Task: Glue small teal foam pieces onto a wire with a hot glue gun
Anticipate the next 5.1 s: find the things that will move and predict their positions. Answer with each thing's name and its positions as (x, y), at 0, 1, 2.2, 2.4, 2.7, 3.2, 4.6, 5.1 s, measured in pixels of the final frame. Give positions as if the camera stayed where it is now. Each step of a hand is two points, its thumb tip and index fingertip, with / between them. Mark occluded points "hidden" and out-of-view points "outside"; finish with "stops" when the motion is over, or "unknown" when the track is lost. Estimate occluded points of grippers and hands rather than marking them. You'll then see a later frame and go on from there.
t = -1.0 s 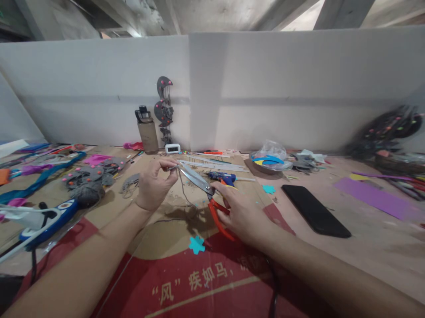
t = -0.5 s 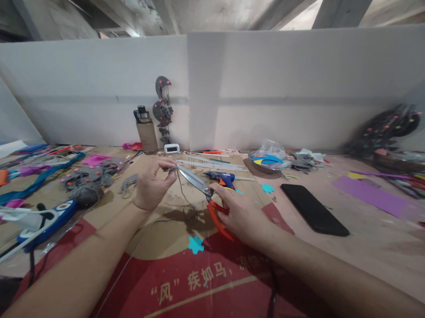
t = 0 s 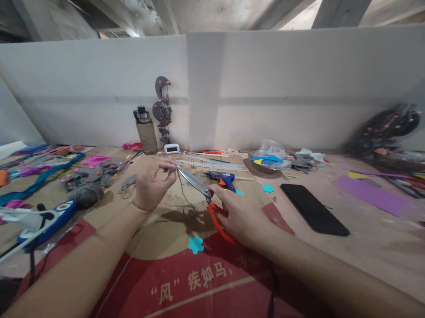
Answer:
gray yarn craft piece with teal foam: (176, 167) (171, 167) (173, 168) (174, 169) (174, 169) (173, 169) (177, 174) (177, 178)

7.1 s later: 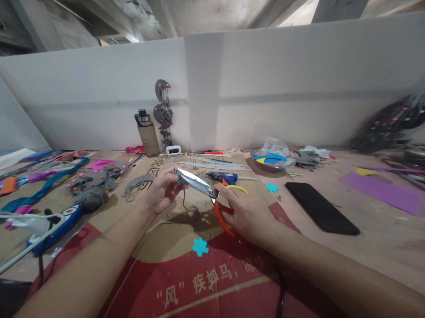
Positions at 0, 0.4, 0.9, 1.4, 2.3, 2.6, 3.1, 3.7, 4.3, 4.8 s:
right hand: (224, 208)/(214, 187) (223, 204)/(216, 184) (223, 205)/(215, 185) (225, 203)/(216, 184) (224, 201)/(216, 183) (224, 203)/(216, 183) (228, 200)/(220, 181) (224, 202)/(217, 182) stops

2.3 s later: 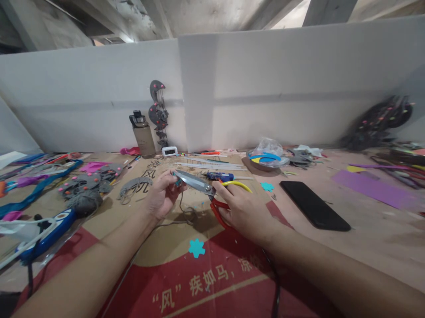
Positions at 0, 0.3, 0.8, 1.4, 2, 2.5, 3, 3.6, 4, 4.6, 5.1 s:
scissors with red and yellow handles: (210, 190) (210, 190) (214, 187) (210, 190) (211, 189) (210, 189) (210, 190) (212, 189) (213, 191) (214, 191) (208, 203)
gray yarn craft piece with teal foam: (177, 180) (178, 181) (178, 180) (176, 178) (174, 178) (174, 180) (173, 180) (174, 181) (175, 182) (178, 175) (186, 183)
left hand: (178, 178)/(177, 175) (179, 178)/(177, 175) (180, 177)/(178, 175) (177, 175)/(174, 176) (177, 174)/(174, 174) (178, 177)/(173, 178) (177, 176)/(172, 178) (179, 178)/(175, 181) (179, 181)/(174, 183) (181, 176)/(179, 173) (188, 183)/(187, 182)
right hand: (220, 202)/(212, 183) (220, 203)/(212, 184) (224, 200)/(216, 182) (220, 203)/(212, 183) (220, 202)/(213, 183) (220, 201)/(213, 183) (221, 201)/(214, 183) (224, 201)/(214, 183) (228, 199)/(215, 184) (221, 202)/(217, 189) (211, 199)/(207, 193)

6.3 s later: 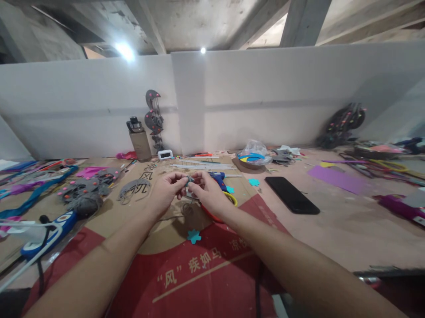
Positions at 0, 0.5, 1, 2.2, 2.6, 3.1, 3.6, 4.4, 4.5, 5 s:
scissors with red and yellow handles: (203, 204) (203, 204) (202, 199) (193, 202) (187, 239) (189, 237) (188, 243) stops
gray yarn craft piece with teal foam: (189, 181) (145, 159) (154, 162) (154, 165) (158, 164) (164, 169) (167, 173) (184, 180) (186, 180) (190, 179)
left hand: (189, 179)/(189, 180) (144, 156)/(142, 156) (153, 159)/(151, 159) (153, 163)/(151, 163) (157, 163)/(156, 163) (164, 167)/(162, 168) (168, 171)/(166, 172) (184, 177)/(185, 178) (186, 179)/(187, 179) (189, 181)/(188, 181)
right hand: (189, 184)/(191, 180) (185, 194)/(181, 205) (207, 205)/(205, 198) (206, 206)/(201, 199) (203, 241)/(192, 230) (193, 231)/(194, 229) (188, 240)/(195, 233) (188, 175)/(188, 181) (190, 175)/(191, 182) (188, 183)/(194, 175)

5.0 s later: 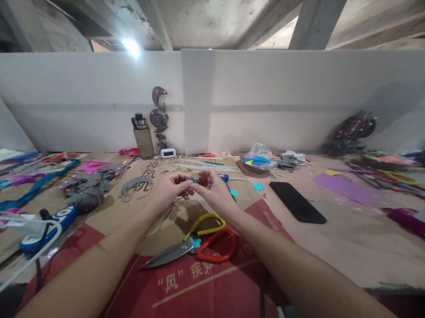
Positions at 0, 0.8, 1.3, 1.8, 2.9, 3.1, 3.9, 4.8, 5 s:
scissors with red and yellow handles: (193, 244) (193, 244) (193, 244) (193, 244) (205, 189) (207, 190) (204, 192) stops
gray yarn craft piece with teal foam: (195, 179) (189, 181) (194, 185) (181, 176) (170, 171) (175, 171) (180, 177) stops
left hand: (194, 182)/(192, 181) (190, 178)/(187, 177) (197, 185)/(194, 184) (182, 173)/(181, 174) (175, 172)/(176, 171) (180, 173)/(181, 173) (188, 177)/(183, 175) stops
right hand: (192, 183)/(199, 175) (218, 183)/(225, 181) (198, 183)/(198, 186) (193, 196)/(191, 199) (206, 200)/(200, 178) (206, 197)/(202, 186) stops

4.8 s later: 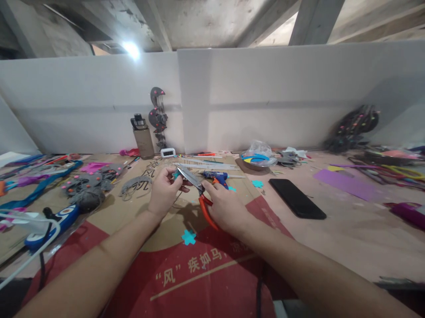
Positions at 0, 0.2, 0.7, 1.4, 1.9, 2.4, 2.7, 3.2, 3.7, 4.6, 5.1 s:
gray yarn craft piece with teal foam: (177, 175) (177, 175) (177, 173) (174, 170) stops
left hand: (185, 174)/(180, 173) (186, 174)/(180, 173) (185, 174)/(180, 172) (181, 172)/(180, 168) (175, 168)/(174, 169) stops

